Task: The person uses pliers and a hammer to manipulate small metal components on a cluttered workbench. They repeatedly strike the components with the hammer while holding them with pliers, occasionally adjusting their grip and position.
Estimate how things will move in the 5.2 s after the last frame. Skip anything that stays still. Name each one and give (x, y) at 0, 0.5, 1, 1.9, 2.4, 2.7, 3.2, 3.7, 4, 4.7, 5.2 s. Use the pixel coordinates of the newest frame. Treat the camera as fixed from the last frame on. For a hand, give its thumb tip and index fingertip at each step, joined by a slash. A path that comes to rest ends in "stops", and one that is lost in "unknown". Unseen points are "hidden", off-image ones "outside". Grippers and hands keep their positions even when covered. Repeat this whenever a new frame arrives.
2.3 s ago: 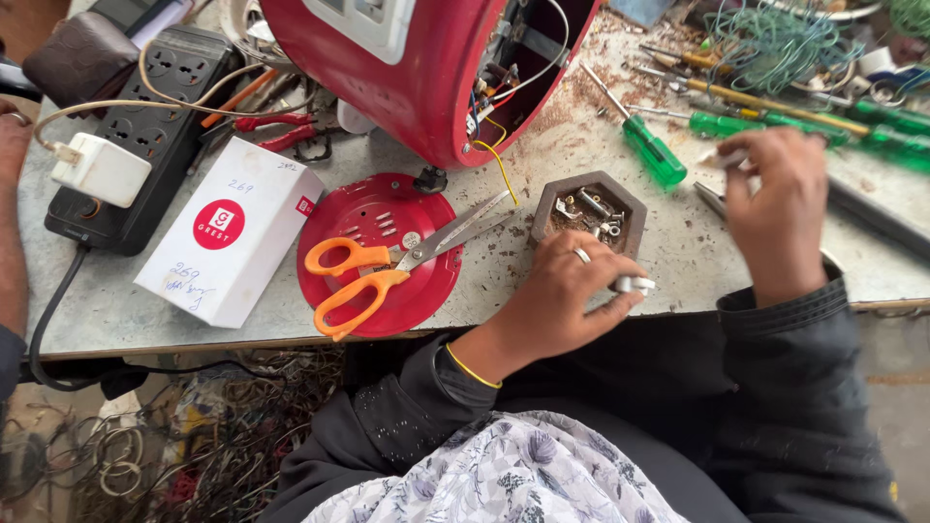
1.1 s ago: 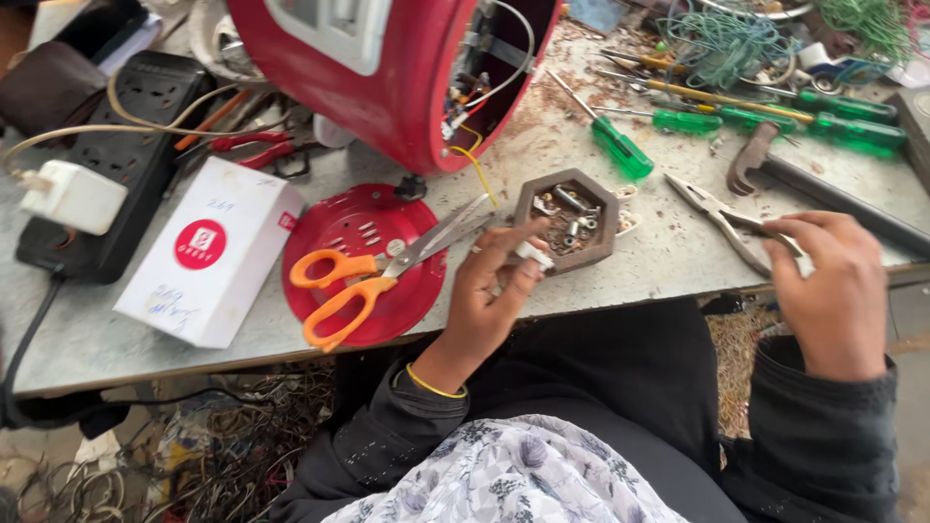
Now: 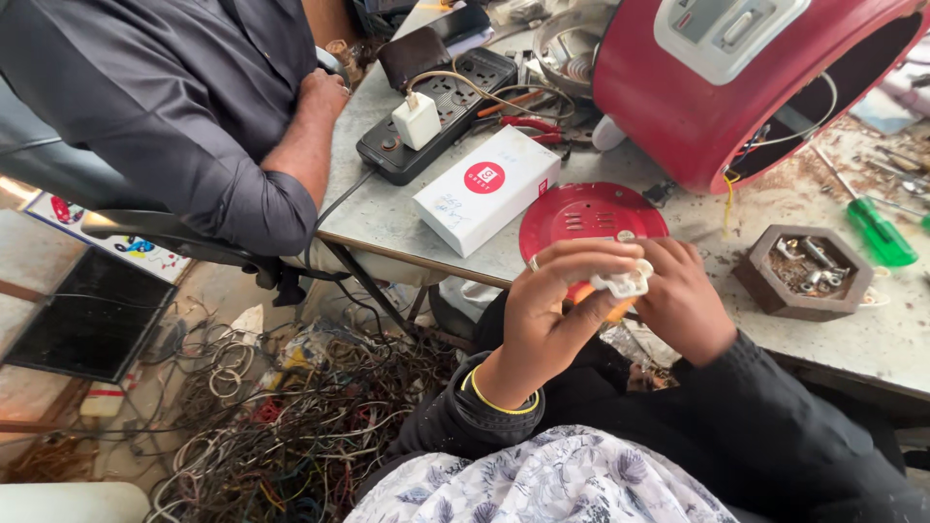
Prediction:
orange-handled scissors: (618, 302) (766, 424) (787, 407) (780, 413) (842, 397) (834, 397) (795, 385) (805, 386) (793, 379) (830, 387) (683, 285)
small white connector block: (625, 280) (733, 343) (849, 349) (819, 311) (801, 324) (815, 358) (803, 336) (799, 343) (776, 326) (771, 337) (754, 327)
left hand: (626, 288)/(627, 262) (723, 330)/(739, 316) (822, 346)/(840, 337) (814, 311)/(824, 289) (781, 334)/(796, 297) (789, 369)/(811, 334) (786, 346)/(797, 318) (782, 345)/(793, 320) (764, 326)/(779, 302) (734, 339)/(754, 334) (743, 346)/(728, 327)
right hand: (623, 291)/(617, 262) (746, 447)/(730, 432) (789, 441)/(770, 388) (762, 488)/(707, 425) (754, 457)/(832, 398) (738, 456)/(818, 404) (720, 436)/(744, 409) (724, 435)/(743, 397) (724, 434)/(745, 406) (762, 450)/(772, 395) (695, 342)/(720, 307)

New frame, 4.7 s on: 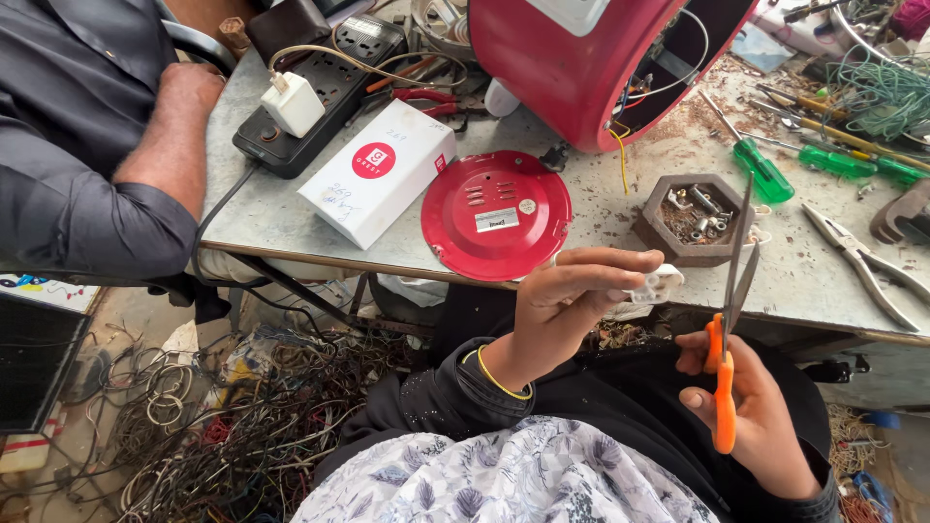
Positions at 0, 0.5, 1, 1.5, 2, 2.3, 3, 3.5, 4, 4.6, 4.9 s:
orange-handled scissors: (725, 325) (579, 242) (560, 229) stops
steel long-nose pliers: (853, 251) (853, 251) (853, 251) (856, 262) (728, 326) (734, 322) (732, 326) (713, 328) (701, 333) (707, 336) (695, 333)
small white connector block: (655, 283) (632, 275) (698, 219) (719, 229) (753, 229) (759, 238) (721, 248) (705, 261) (672, 247) (689, 256) (696, 263)
left hand: (625, 290)/(639, 282) (623, 296)/(608, 279) (683, 231)/(685, 217) (703, 238)/(704, 227) (731, 257)/(726, 243) (724, 264)/(728, 250) (693, 268)/(695, 255) (702, 280)/(681, 253) (671, 253)/(680, 224) (675, 252)/(690, 231) (686, 274)/(693, 243)
right hand: (679, 394)/(686, 340) (607, 298)/(628, 261) (746, 270)/(751, 243) (877, 270)/(872, 258) (705, 383)/(707, 331) (700, 388)/(713, 320) (713, 384)/(705, 325) (694, 391)/(699, 329) (686, 397)/(693, 331) (687, 402)/(691, 334) (683, 392)/(687, 334)

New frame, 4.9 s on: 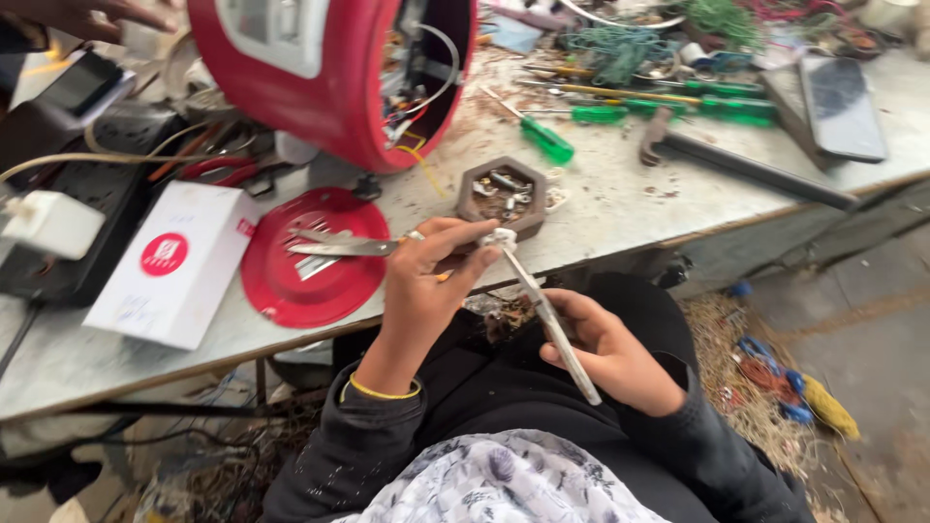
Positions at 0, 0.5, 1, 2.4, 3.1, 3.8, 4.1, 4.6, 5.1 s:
steel long-nose pliers: (536, 296) (539, 306) (534, 302) (568, 293) (584, 311) (497, 241) (436, 215) (432, 196) (440, 191)
small white connector block: (498, 240) (502, 240) (523, 242) (552, 245) (540, 219) (527, 187) (482, 164) (480, 183) (492, 184)
hexagonal wooden parts bowl: (503, 196) (503, 196) (503, 196) (503, 196) (503, 196) (503, 196) (503, 196) (505, 204) (524, 197)
left hand: (494, 252)/(490, 223) (486, 241)/(496, 225) (498, 244)/(507, 228) (531, 259)/(533, 240) (598, 360)/(532, 254) (493, 297)/(473, 235) (434, 252)/(429, 217) (426, 224)/(422, 200) (426, 200)/(431, 209)
right hand: (545, 352)/(535, 299) (555, 366)/(537, 305) (574, 348)/(527, 302) (573, 354)/(546, 314) (583, 288)/(577, 258) (482, 261)/(468, 226) (487, 273)/(473, 239) (513, 255)/(507, 222) (528, 240)/(534, 209)

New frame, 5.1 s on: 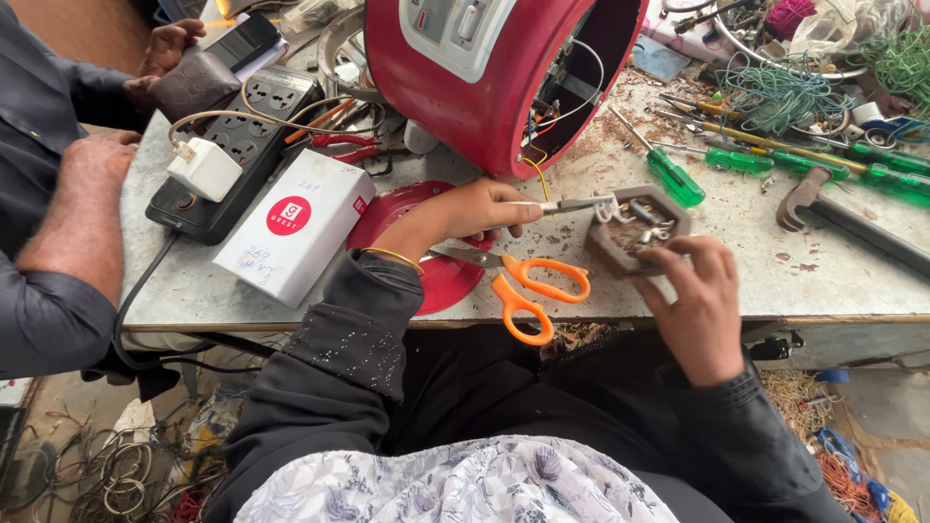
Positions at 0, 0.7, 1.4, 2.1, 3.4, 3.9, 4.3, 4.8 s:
orange-handled scissors: (493, 260) (488, 237) (740, 196) (652, 144) stops
steel long-nose pliers: (555, 208) (556, 199) (550, 199) (554, 195) (559, 195) (566, 191) (573, 191) (580, 195)
small white connector block: (607, 209) (607, 204) (598, 202) (613, 186) (632, 195) (635, 196) (642, 193) (647, 193)
left hand: (538, 213)/(535, 220) (534, 200)/(530, 218) (527, 202)/(524, 220) (527, 207)/(544, 203) (508, 184)/(530, 205) (510, 184)/(536, 207) (519, 189)/(538, 209) (526, 194)/(543, 208)
right hand: (635, 276)/(651, 247) (517, 306)/(493, 261) (779, 259)/(768, 222) (586, 215)/(612, 180) (647, 194)/(647, 178) (654, 192)/(658, 180) (662, 188)/(662, 175) (668, 187)/(668, 175)

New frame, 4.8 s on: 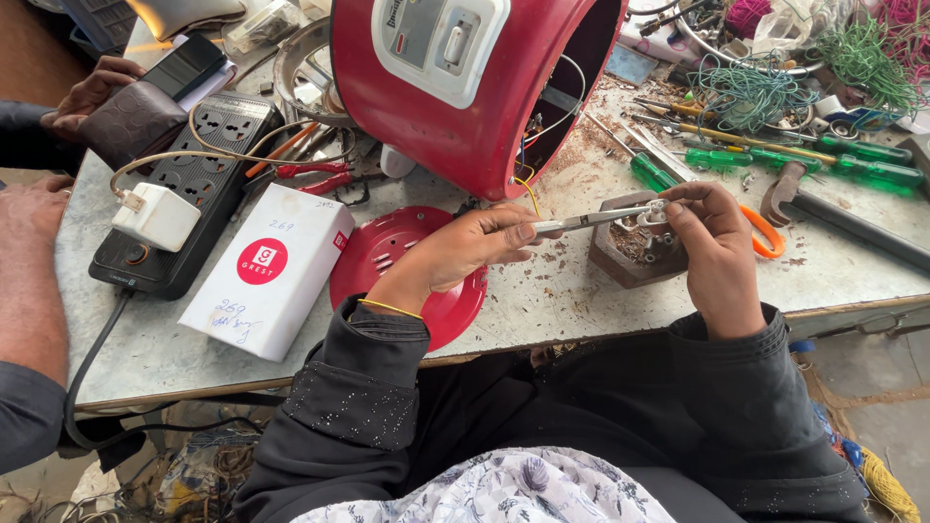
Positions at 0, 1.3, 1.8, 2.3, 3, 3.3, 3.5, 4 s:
steel long-nose pliers: (584, 221) (592, 229) (589, 230) (589, 222) (574, 223) (572, 228) (574, 231) (606, 223)
small white connector block: (652, 214) (668, 208) (664, 210) (664, 209) (637, 209) (622, 223) hidden hidden
left hand: (529, 225)/(544, 235) (534, 235)/(548, 235) (536, 238)/(549, 244) (531, 231)/(545, 238) (545, 247)/(548, 235) (552, 254)/(540, 234) (554, 248)/(545, 216) (610, 227)/(628, 177)
right hand: (674, 207)/(672, 194) (691, 200)/(678, 188) (686, 204)/(673, 193) (680, 208)/(683, 198) (629, 228)/(646, 199) (618, 236)/(620, 201) (610, 242)/(603, 217) (616, 234)/(614, 215)

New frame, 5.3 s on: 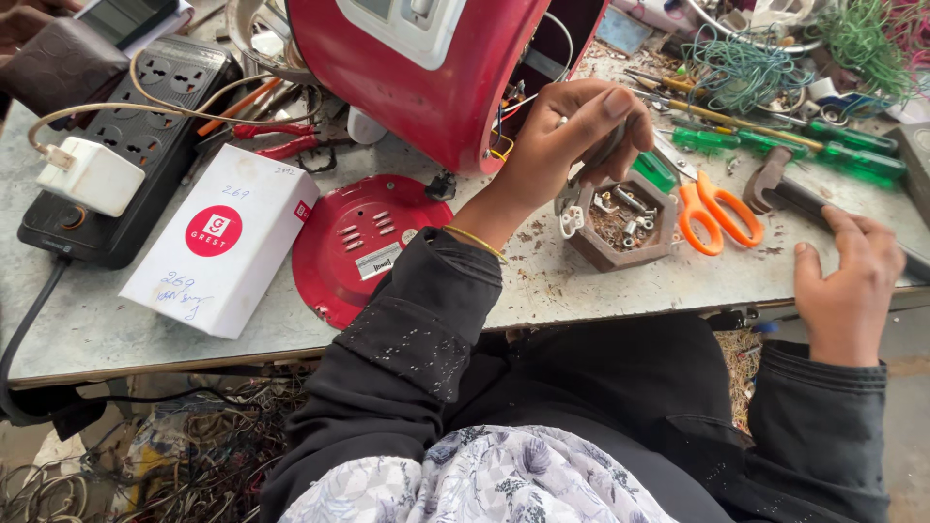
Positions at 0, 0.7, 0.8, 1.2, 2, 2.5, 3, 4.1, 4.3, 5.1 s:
steel long-nose pliers: (589, 176) (572, 178) (570, 180) (575, 185) (564, 179) (562, 174) (569, 177) stops
claw hammer: (825, 212) (837, 220) (732, 251) (674, 253) (762, 238) (687, 231) (820, 224) (716, 275) (705, 273) (715, 264)
small white connector block: (571, 221) (562, 224) (563, 224) (560, 236) (556, 235) (559, 237) (565, 234) (587, 237) stops
left hand: (621, 98)/(642, 150) (591, 95)/(617, 153) (595, 95)/(621, 151) (592, 87)/(628, 148) (570, 68)/(605, 158) (559, 62)/(603, 141) (557, 69)/(604, 148) (546, 66)/(606, 133) (535, 61)/(592, 141) (538, 61)/(594, 133)
right hand: (812, 262)/(831, 230) (791, 264)/(804, 235) (731, 283)/(738, 241) (662, 271)/(662, 228) (713, 259)/(700, 214) (687, 254)/(688, 231) (745, 261)/(730, 232) (702, 314)/(720, 263) (709, 320)/(717, 269) (698, 315)/(713, 268)

